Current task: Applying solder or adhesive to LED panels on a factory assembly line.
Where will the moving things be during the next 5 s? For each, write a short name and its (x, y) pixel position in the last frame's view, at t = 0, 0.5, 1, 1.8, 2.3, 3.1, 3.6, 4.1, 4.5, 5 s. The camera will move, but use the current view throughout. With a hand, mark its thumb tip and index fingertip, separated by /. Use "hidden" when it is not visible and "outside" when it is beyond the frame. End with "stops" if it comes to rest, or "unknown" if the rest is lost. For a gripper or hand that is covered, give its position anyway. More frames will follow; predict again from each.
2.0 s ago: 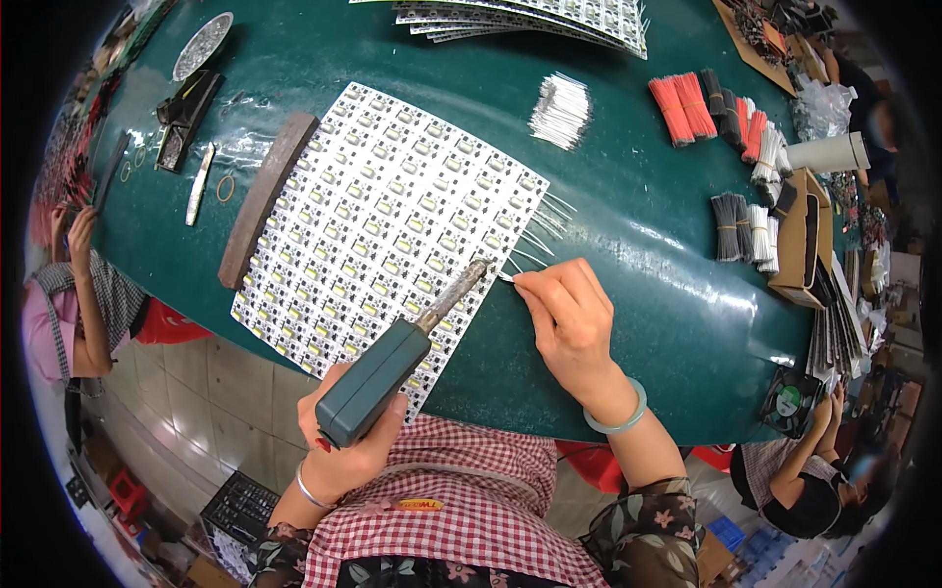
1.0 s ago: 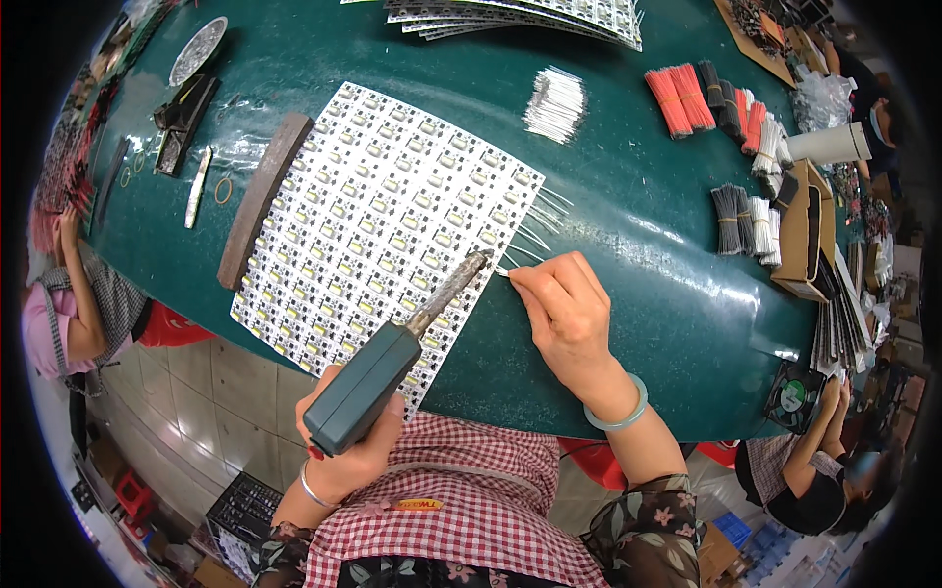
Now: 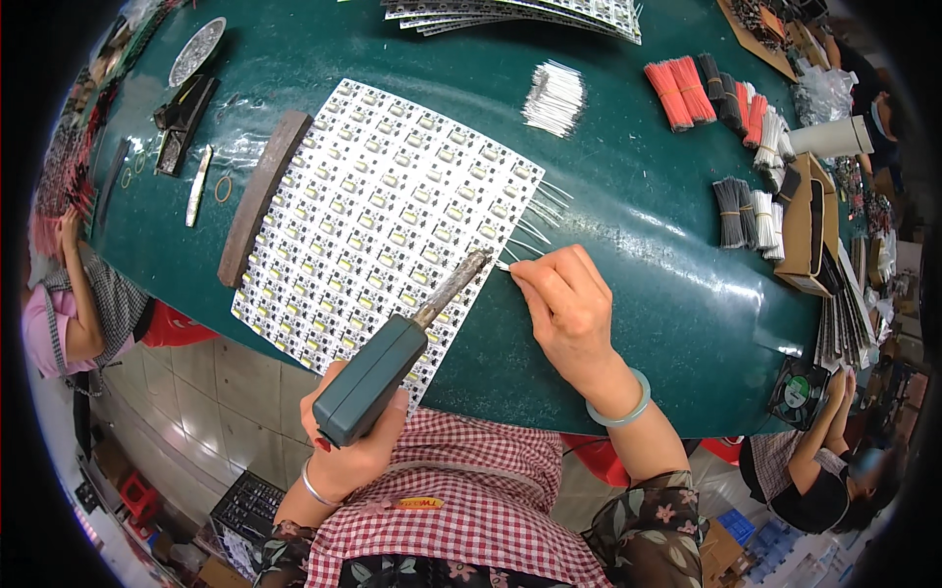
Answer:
teal soldering gun: (383, 365) (389, 364) (356, 349) (381, 367) (392, 367) (364, 372) (376, 380) (384, 380) (373, 385) (370, 387)
small bunch of white wires: (504, 266) (504, 267) (508, 270) (501, 274) (502, 274) (518, 291) (492, 286) (490, 287) (490, 286) (489, 297)
left hand: (400, 399)/(393, 377) (404, 398)/(397, 378) (382, 399)/(365, 356) (396, 401)/(391, 380) (400, 401)/(396, 381) (384, 405)/(370, 379) (390, 412)/(384, 390) (393, 412)/(387, 391) (388, 415)/(381, 393) (385, 415)/(380, 390)

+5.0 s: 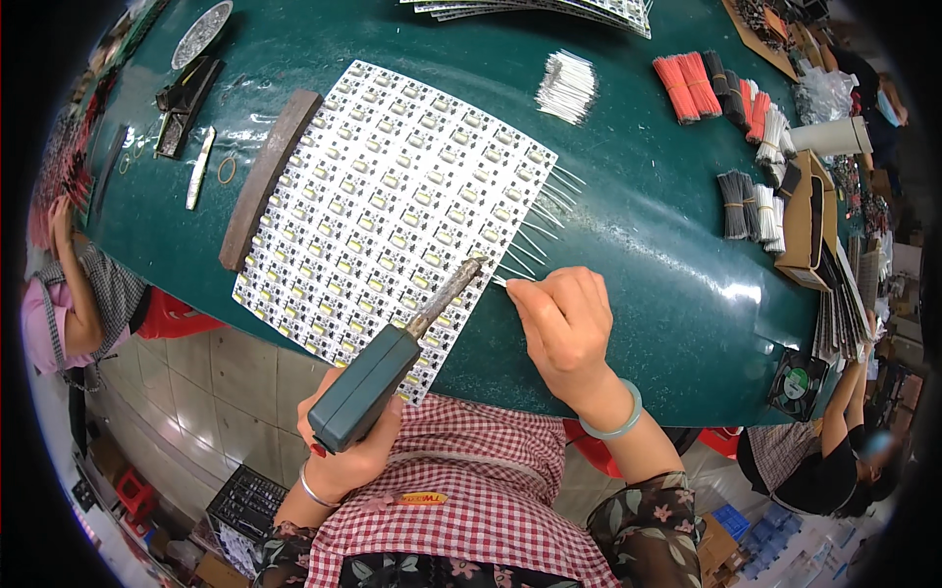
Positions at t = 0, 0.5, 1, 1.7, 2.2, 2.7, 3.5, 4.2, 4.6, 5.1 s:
teal soldering gun: (377, 373) (384, 374) (379, 378) (369, 378) (380, 384) (377, 386) (374, 392) (378, 391) (370, 394) (369, 397)
small bunch of white wires: (500, 281) (501, 277) (500, 276) (499, 294) (492, 289) (491, 288) (490, 291) (489, 291) (490, 290) (483, 306)
left hand: (393, 402)/(388, 376) (395, 404)/(390, 381) (392, 406)/(388, 385) (387, 408)/(380, 383) (391, 411)/(386, 393) (391, 414)/(385, 396) (386, 418)/(384, 397) (389, 418)/(385, 399) (387, 420)/(380, 397) (382, 425)/(376, 401)
right hand: (520, 295)/(517, 283) (517, 293)/(514, 282) (516, 293)/(515, 281) (519, 305)/(516, 298) (510, 296)/(508, 291) (511, 295)/(506, 291) (502, 304)/(500, 299) (502, 304)/(501, 296) (505, 303)/(504, 295) (501, 318)/(499, 310)

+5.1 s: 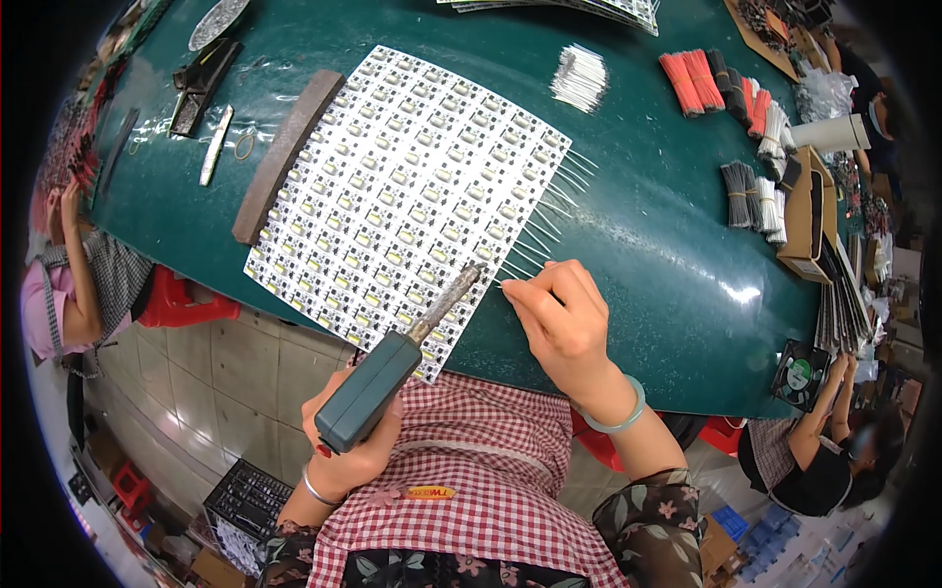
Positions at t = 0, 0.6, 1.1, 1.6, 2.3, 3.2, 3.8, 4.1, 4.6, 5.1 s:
teal soldering gun: (380, 376) (388, 382) (377, 389) (378, 390) (378, 390) (363, 382) (362, 380) (357, 385) (359, 391) (380, 399)
small bunch of white wires: hidden hidden hidden hidden hidden hidden hidden (587, 99) (491, 305) (490, 306)
left hand: (392, 406)/(387, 380) (397, 406)/(385, 387) (390, 413)/(383, 395) (390, 413)/(382, 391) (391, 413)/(383, 394) (386, 408)/(377, 387) (386, 409)/(373, 388) (383, 413)/(370, 392) (386, 429)/(378, 408) (391, 428)/(385, 405)
right hand: (514, 296)/(514, 286) (512, 294)/(511, 285) (511, 295)/(511, 284) (501, 298)/(506, 293) (501, 297)/(503, 294) (596, 149)/(599, 143) (575, 106)/(582, 99) (591, 111)/(591, 102) (510, 314)/(507, 304) (511, 317)/(506, 304)

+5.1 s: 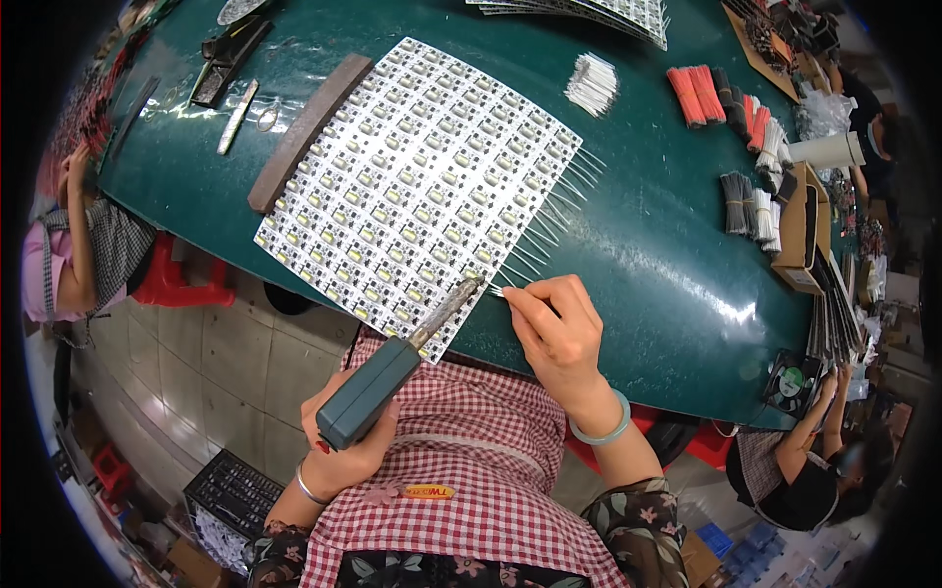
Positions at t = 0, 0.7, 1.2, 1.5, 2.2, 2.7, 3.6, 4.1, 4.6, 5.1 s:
teal soldering gun: (381, 379) (380, 378) (389, 379) (373, 387) (373, 386) (383, 387) (377, 389) (369, 390) (370, 395) (378, 397)
small bunch of white wires: (497, 291) (496, 293) (496, 293) (497, 294) (496, 308) (489, 304) (488, 301) (500, 314) (481, 305) (480, 306)

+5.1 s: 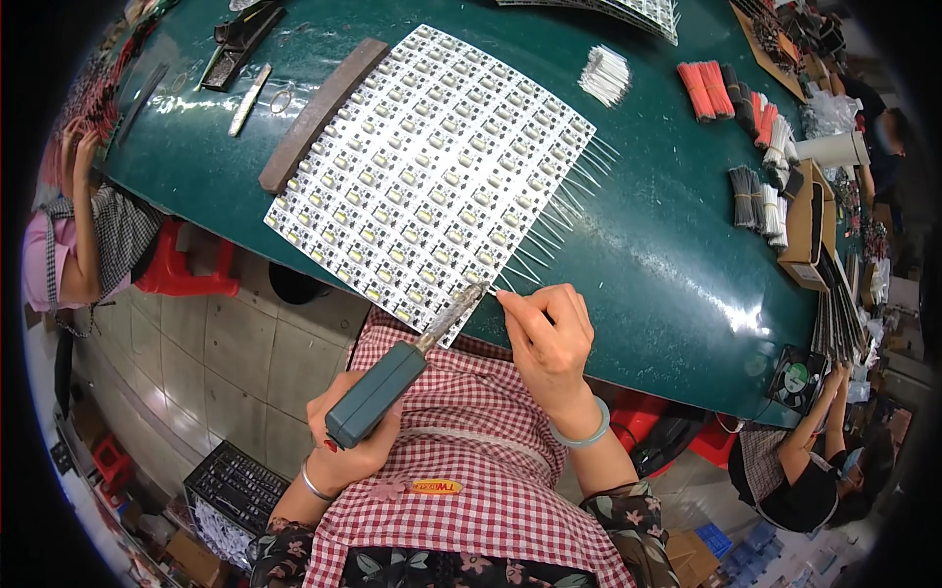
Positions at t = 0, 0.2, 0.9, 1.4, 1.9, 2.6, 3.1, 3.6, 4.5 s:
teal soldering gun: (387, 382) (384, 383) (372, 390) (378, 388) (384, 387) (371, 394) (374, 398) (381, 398) (373, 402)
small bunch of white wires: (493, 291) (493, 291) (520, 309) (491, 297) (491, 295) (508, 309) (484, 305) (483, 304) (489, 319)
left hand: (393, 404)/(387, 384) (392, 406)/(387, 386) (387, 410)/(380, 390) (390, 411)/(382, 391) (390, 409)/(385, 394) (386, 419)/(378, 394) (385, 421)/(378, 401) stops
right hand: (511, 306)/(507, 296) (511, 306)/(506, 295) (524, 320)/(526, 311) (501, 314)/(499, 300) (504, 311)/(498, 301) (518, 324)/(519, 314) (497, 319)/(493, 310) (497, 319)/(493, 308) (498, 330)/(500, 322)

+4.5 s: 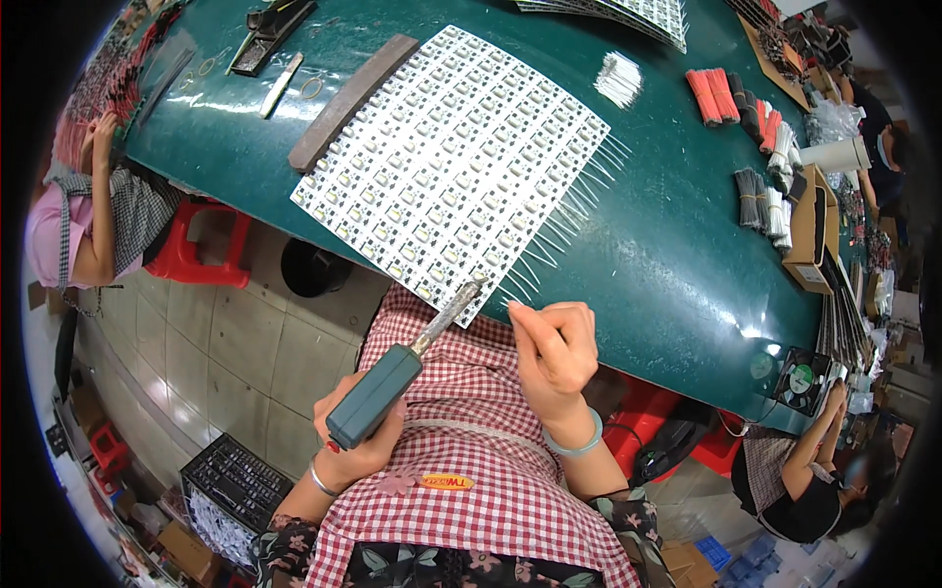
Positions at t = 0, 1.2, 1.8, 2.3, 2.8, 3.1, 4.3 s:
teal soldering gun: (386, 384) (384, 389) (383, 395) (387, 396) (376, 399) (385, 396) (370, 366)
right hand: (514, 315)/(517, 304) (504, 306)/(503, 297) (499, 312)/(501, 305) (497, 313)/(499, 307) (497, 313)/(499, 306) (497, 313)/(499, 307) (629, 146)/(631, 139)

